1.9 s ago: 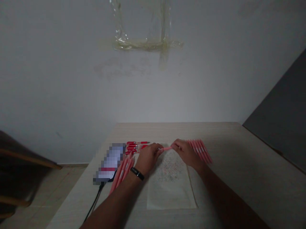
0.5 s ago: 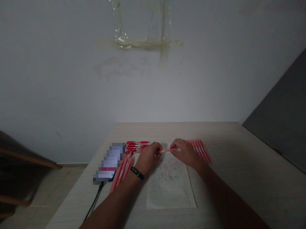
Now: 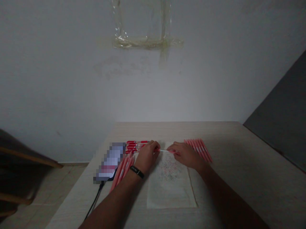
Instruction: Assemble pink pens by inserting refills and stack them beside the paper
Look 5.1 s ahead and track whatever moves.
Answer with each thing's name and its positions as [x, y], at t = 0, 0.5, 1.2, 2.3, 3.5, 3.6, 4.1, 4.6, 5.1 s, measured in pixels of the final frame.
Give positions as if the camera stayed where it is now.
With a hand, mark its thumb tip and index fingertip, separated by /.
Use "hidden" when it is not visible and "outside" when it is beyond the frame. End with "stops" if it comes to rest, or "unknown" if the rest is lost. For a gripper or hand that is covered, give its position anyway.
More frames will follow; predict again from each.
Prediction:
pink pen front barrel: [157, 149] [155, 145] [156, 149] [160, 150] [164, 154] [164, 154] [158, 152] stops
pink pen rear barrel: [174, 153] [175, 147] [176, 148] [174, 150] [171, 150] [171, 150] [176, 143] [176, 147] [174, 153]
white pen refill: [164, 151] [168, 144] [167, 144] [166, 150] hidden hidden [167, 148] [164, 148] [164, 147]
left hand: [157, 152]/[160, 151] [154, 150]/[158, 146] [159, 153]/[158, 148] [160, 152]/[164, 149] [162, 156]/[164, 156] [162, 156]/[165, 155] [158, 154]/[161, 154] stops
right hand: [177, 155]/[167, 153] [179, 152]/[171, 147] [178, 153]/[170, 148] [176, 153]/[168, 150] [172, 152]/[168, 152] [172, 152]/[168, 152] [178, 144]/[174, 144] [178, 149]/[175, 149] [177, 154]/[173, 155]

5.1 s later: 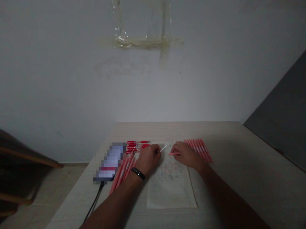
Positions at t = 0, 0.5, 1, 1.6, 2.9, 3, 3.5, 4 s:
white pen refill: [164, 148] [165, 148] [166, 149] [168, 150] [170, 150] [170, 151] [169, 156] [172, 156]
left hand: [159, 154]/[160, 154] [159, 154]/[161, 155] [159, 154]/[161, 154] [158, 154]/[161, 154] [159, 155]/[162, 155] [159, 155]/[162, 155] [163, 158]/[166, 155] [160, 153]/[160, 149]
right hand: [177, 155]/[174, 155] [176, 151]/[174, 150] [177, 148]/[174, 145] [175, 148]/[176, 149] [176, 147]/[176, 148] [175, 150]/[174, 149] [173, 157]/[173, 157] [179, 157]/[177, 157]

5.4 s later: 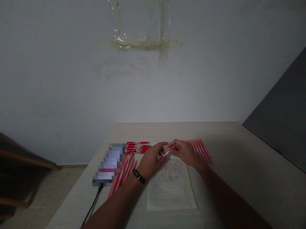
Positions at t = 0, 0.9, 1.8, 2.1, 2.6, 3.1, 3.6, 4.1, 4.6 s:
left hand: [164, 157]/[168, 145] [165, 154]/[167, 145] [162, 151]/[165, 142] [162, 151]/[165, 142] [162, 151]/[165, 141] [162, 151]/[165, 142] [164, 152]/[164, 140] [168, 153]/[169, 148] [165, 150]/[165, 149]
right hand: [169, 152]/[169, 149] [170, 148]/[171, 147] [168, 156]/[168, 153] [167, 156]/[168, 153] [168, 157]/[168, 155] [169, 157]/[168, 155] [167, 155]/[168, 155] [167, 154]/[168, 153] [168, 155]/[169, 152]

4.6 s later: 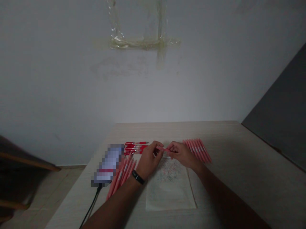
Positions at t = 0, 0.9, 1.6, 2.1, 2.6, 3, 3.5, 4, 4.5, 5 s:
left hand: [164, 150]/[163, 149] [156, 152]/[158, 151] [156, 153]/[158, 151] [158, 152]/[159, 151] [162, 150]/[162, 144] [161, 149]/[161, 145] [160, 152]/[160, 151] [158, 151]/[158, 149] [158, 150]/[158, 149] [160, 152]/[161, 151]
right hand: [167, 155]/[167, 152] [170, 151]/[170, 152] [166, 156]/[169, 156] [170, 148]/[172, 150] [166, 152]/[165, 152] [166, 154]/[167, 152] [168, 149]/[170, 149] [169, 150]/[168, 150] [165, 155]/[167, 155] [168, 151]/[167, 147]

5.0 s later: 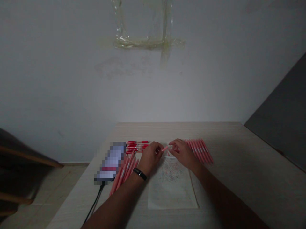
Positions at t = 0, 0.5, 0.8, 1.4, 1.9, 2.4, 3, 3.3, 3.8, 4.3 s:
left hand: [162, 152]/[164, 151] [161, 152]/[164, 149] [158, 152]/[161, 150] [159, 153]/[161, 151] [155, 146]/[154, 147] [153, 144]/[153, 146] [154, 144]/[153, 146] [154, 144]/[154, 146] [154, 145]/[155, 146] [156, 147]/[157, 148]
right hand: [170, 150]/[169, 147] [172, 147]/[171, 147] [174, 147]/[172, 144] [174, 148]/[173, 146] [183, 145]/[183, 148] [183, 142]/[185, 146] [182, 141]/[187, 148] [181, 142]/[186, 148] [182, 143]/[186, 148] [180, 145]/[181, 148]

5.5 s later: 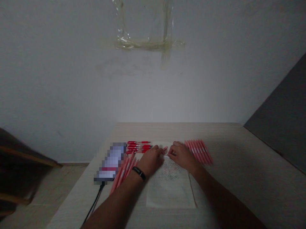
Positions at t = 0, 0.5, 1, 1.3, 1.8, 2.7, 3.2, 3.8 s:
left hand: [160, 159]/[165, 155] [160, 159]/[164, 157] [162, 155]/[164, 156] [162, 154]/[164, 156] [166, 151]/[164, 156] [161, 153]/[162, 154] stops

